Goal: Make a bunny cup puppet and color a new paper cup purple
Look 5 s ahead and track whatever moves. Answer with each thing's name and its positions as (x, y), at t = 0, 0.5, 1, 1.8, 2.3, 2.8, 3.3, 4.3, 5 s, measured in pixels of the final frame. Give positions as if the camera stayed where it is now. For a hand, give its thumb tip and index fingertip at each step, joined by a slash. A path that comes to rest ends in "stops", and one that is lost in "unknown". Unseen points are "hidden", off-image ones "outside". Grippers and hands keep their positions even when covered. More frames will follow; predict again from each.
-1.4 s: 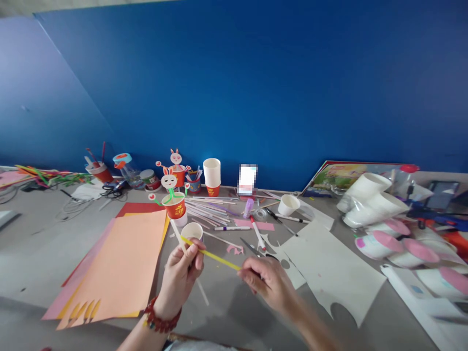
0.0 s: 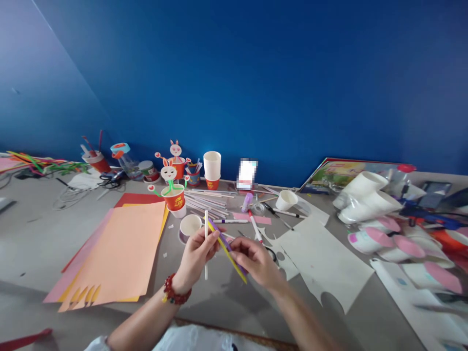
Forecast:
yellow straw: (227, 253) (220, 249) (226, 253) (225, 256) (224, 254) (221, 251) (223, 253) (220, 246) (217, 244)
left hand: (219, 229)/(224, 232) (209, 226)/(215, 230) (214, 229)/(222, 234) (217, 231)/(223, 238) (217, 228)/(222, 235) (215, 227)/(222, 234) (217, 228)/(222, 235) (214, 226)/(214, 234) (211, 225)/(211, 230)
right hand: (230, 252)/(232, 255) (231, 254)/(237, 271) (233, 257)/(237, 274) (230, 255)/(232, 276) (230, 262)/(225, 280) (229, 262)/(225, 282) (234, 255)/(224, 282) (234, 263)/(228, 281) (229, 270)/(225, 287)

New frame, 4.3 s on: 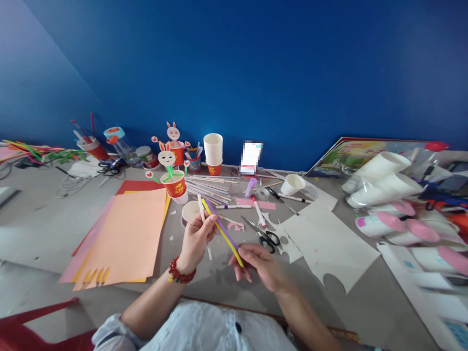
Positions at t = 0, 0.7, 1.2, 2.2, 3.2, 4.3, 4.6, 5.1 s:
white straw: (205, 227) (202, 225) (214, 235) (214, 233) (223, 244) (218, 241) (222, 241) (222, 238)
yellow straw: (222, 233) (219, 231) (221, 226) (220, 224) (221, 221) (217, 216) (221, 215) (219, 211)
purple straw: (226, 232) (225, 230) (228, 233) (225, 227) (228, 219) (228, 223) (228, 221) (227, 217)
left hand: (215, 213)/(216, 220) (213, 213)/(213, 217) (230, 224)/(232, 230) (229, 224)/(231, 228) (240, 247)/(243, 242) (237, 232)/(233, 238) (239, 228)/(237, 235) (237, 221)/(234, 228)
right hand: (238, 249)/(231, 266) (233, 256)/(228, 270) (238, 249)/(228, 267) (232, 249)/(230, 265) (241, 244)/(244, 261) (251, 236)/(243, 253) (264, 241)/(264, 239) (271, 240)/(271, 240)

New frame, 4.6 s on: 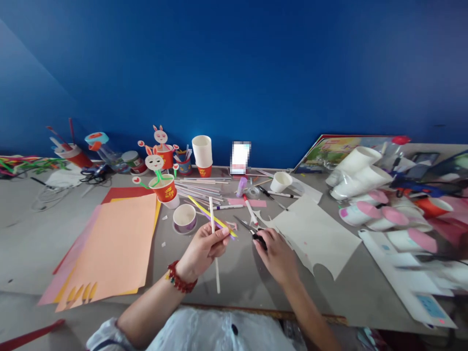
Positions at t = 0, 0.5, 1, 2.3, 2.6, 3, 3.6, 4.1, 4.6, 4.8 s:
white straw: (214, 243) (213, 240) (228, 243) (232, 249) (232, 250) (233, 252) (225, 236) (225, 238) (216, 229) (215, 227)
yellow straw: (212, 216) (209, 212) (223, 207) (229, 214) (229, 214) (230, 216) (223, 217) (221, 217) (228, 219) (225, 222)
purple straw: (219, 222) (218, 218) (229, 213) (234, 219) (234, 219) (234, 221) (226, 223) (223, 223) (228, 227) (225, 229)
black-handled scissors: (254, 233) (255, 231) (258, 235) (258, 235) (258, 237) (261, 236) (272, 232) (258, 234) (257, 237) (254, 241)
left hand: (230, 228)/(229, 235) (228, 221)/(226, 228) (234, 211)/(232, 221) (242, 218)/(235, 228) (243, 221)/(236, 231) (243, 221)/(238, 231) (246, 232)/(244, 238) (245, 237)/(242, 241) (227, 216)/(230, 220) (223, 209)/(227, 214)
right hand: (256, 238)/(256, 236) (263, 237)/(263, 237) (252, 242)/(259, 232) (253, 241)/(259, 239) (251, 241)/(259, 239) (256, 238)/(263, 243) (256, 239)/(256, 237) (242, 244)/(248, 238) (237, 247)/(244, 241) (233, 252)/(241, 246)

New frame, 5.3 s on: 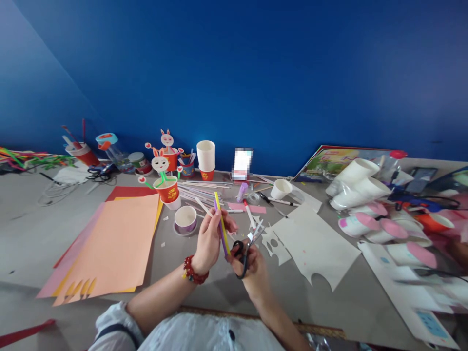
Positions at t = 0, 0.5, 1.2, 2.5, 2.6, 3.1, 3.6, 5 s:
white straw: (216, 221) (214, 221) (216, 248) (209, 248) (210, 248) (216, 246) (222, 248) (220, 260)
yellow straw: (223, 225) (222, 226) (219, 249) (210, 252) (211, 252) (220, 242) (223, 253) (223, 255)
purple straw: (222, 231) (220, 233) (215, 249) (207, 250) (208, 250) (214, 249) (221, 257) (222, 250)
left hand: (222, 210)/(226, 215) (224, 212)/(226, 219) (230, 236)/(236, 249) (227, 236)/(227, 249) (227, 236)/(228, 249) (228, 229)/(231, 238) (236, 234)/(234, 244) (237, 233)/(236, 244)
right hand: (225, 253)/(235, 253) (224, 257)/(234, 254) (246, 265)/(254, 263) (244, 255)/(263, 260) (244, 253)/(260, 258) (251, 245)/(251, 244) (232, 228)/(235, 231) (232, 225)/(230, 220)

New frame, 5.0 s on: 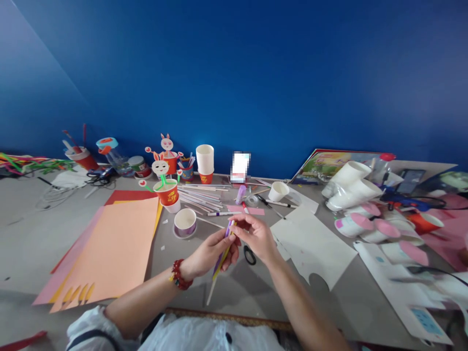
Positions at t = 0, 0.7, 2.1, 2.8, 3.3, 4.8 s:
white straw: (220, 261) (223, 266) (222, 269) (221, 272) (219, 271) (217, 245)
yellow straw: (223, 256) (226, 257) (226, 260) (226, 258) (223, 260) (219, 241)
purple straw: (222, 252) (224, 249) (224, 255) (223, 253) (222, 253) (215, 240)
clear tape roll: (251, 200) (251, 200) (251, 200) (251, 200) (251, 200) (242, 234)
left hand: (236, 234)/(235, 245) (235, 232)/(239, 241) (234, 233)/(235, 248) (237, 234)/(239, 248) (235, 234)/(233, 247) (223, 227)/(230, 232)
right hand: (231, 226)/(229, 222) (232, 223)/(228, 212) (232, 226)/(227, 223) (231, 226)/(228, 224) (233, 223)/(229, 221) (236, 235)/(245, 237)

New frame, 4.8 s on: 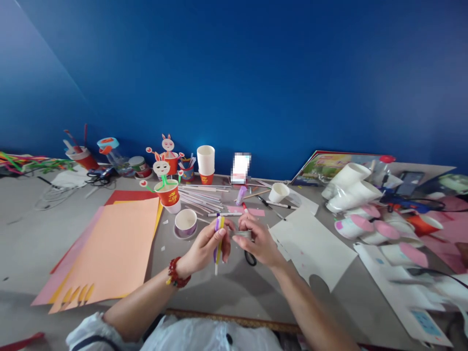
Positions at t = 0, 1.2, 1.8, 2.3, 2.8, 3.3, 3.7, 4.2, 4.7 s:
white straw: (218, 246) (214, 245) (211, 245) (205, 235) hidden hidden hidden hidden hidden
yellow straw: (221, 242) (215, 234) (214, 235) (210, 222) (224, 224) (226, 222) (229, 223) (216, 224) (217, 232)
purple straw: (216, 241) (210, 234) (210, 234) (207, 222) (222, 227) (221, 224) (225, 227) (211, 223) (211, 233)
clear tape roll: (243, 235) (233, 234) (233, 239) (234, 233) (236, 225) (236, 225) (236, 225) (234, 232) (227, 243)
left hand: (225, 228)/(232, 233) (215, 227)/(216, 242) (214, 226)/(215, 242) (216, 219)/(219, 230) (223, 230)/(224, 232) (225, 229)/(225, 226) (227, 229)/(227, 228) (218, 225)/(226, 218) (224, 240)/(221, 241)
right hand: (237, 236)/(247, 237) (238, 232)/(240, 240) (237, 236)/(237, 241) (238, 232)/(238, 236) (237, 232)/(239, 233) (235, 232)/(239, 234) (234, 231)/(238, 233) (241, 231)/(236, 236) (239, 238)/(231, 231)

